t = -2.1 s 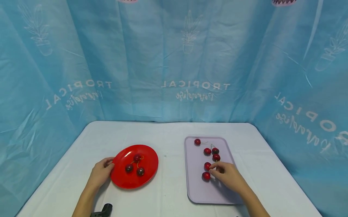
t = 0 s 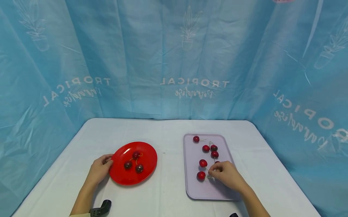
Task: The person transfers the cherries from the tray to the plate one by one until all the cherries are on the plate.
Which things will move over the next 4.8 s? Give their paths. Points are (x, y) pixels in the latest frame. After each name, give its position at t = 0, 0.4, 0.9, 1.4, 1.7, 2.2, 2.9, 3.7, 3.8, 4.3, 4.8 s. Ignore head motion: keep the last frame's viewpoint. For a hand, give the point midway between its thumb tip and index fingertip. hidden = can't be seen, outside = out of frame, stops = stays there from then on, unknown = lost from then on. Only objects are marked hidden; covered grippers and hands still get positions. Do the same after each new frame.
pair of joined red cherries: (202, 170) (200, 167) (195, 164) (191, 159) (188, 158) (180, 155) (172, 156) (161, 155) (159, 154) (152, 155) (148, 155)
right hand: (210, 173) (206, 170) (201, 167) (198, 163) (194, 161) (186, 157) (177, 158) (166, 156) (164, 155) (158, 156) (153, 155)

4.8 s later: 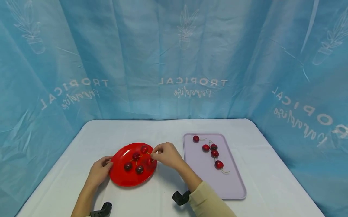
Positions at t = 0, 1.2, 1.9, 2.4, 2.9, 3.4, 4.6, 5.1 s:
pair of joined red cherries: (147, 156) (132, 160) (131, 161) (131, 159) stops
right hand: (153, 155) (138, 161) (138, 161) (142, 159) (150, 158) (155, 156) (175, 144) (181, 142)

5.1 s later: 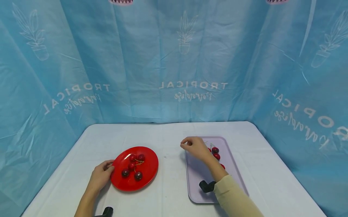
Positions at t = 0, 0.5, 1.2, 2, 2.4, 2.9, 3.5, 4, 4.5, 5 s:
right hand: (182, 145) (190, 142) (200, 140) (209, 140) (210, 141) (208, 143) (207, 143) (207, 143) (207, 142) (204, 139)

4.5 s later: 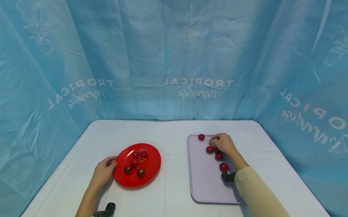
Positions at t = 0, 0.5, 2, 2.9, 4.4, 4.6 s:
red cherry with stem: (201, 137) (198, 135) (181, 141) (172, 146) (155, 156) (154, 157)
right hand: (211, 141) (208, 138) (192, 143) (182, 147) (165, 155) (164, 156)

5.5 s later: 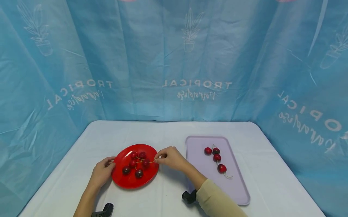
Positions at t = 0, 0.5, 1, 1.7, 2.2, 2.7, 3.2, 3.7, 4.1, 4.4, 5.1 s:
right hand: (155, 161) (152, 165) (154, 165) (164, 158) (172, 157) (177, 157) (185, 161) (195, 163) (199, 164) (202, 165) (212, 168)

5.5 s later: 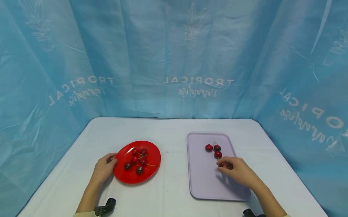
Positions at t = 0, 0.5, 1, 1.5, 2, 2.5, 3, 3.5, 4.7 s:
red cherry with stem: (222, 165) (222, 165) (222, 165) (222, 165) (226, 164) (225, 166) (220, 164) (216, 164) (193, 164)
right hand: (218, 168) (225, 170) (230, 173) (232, 176) (231, 177) (232, 170) (228, 164) (223, 164) (200, 163)

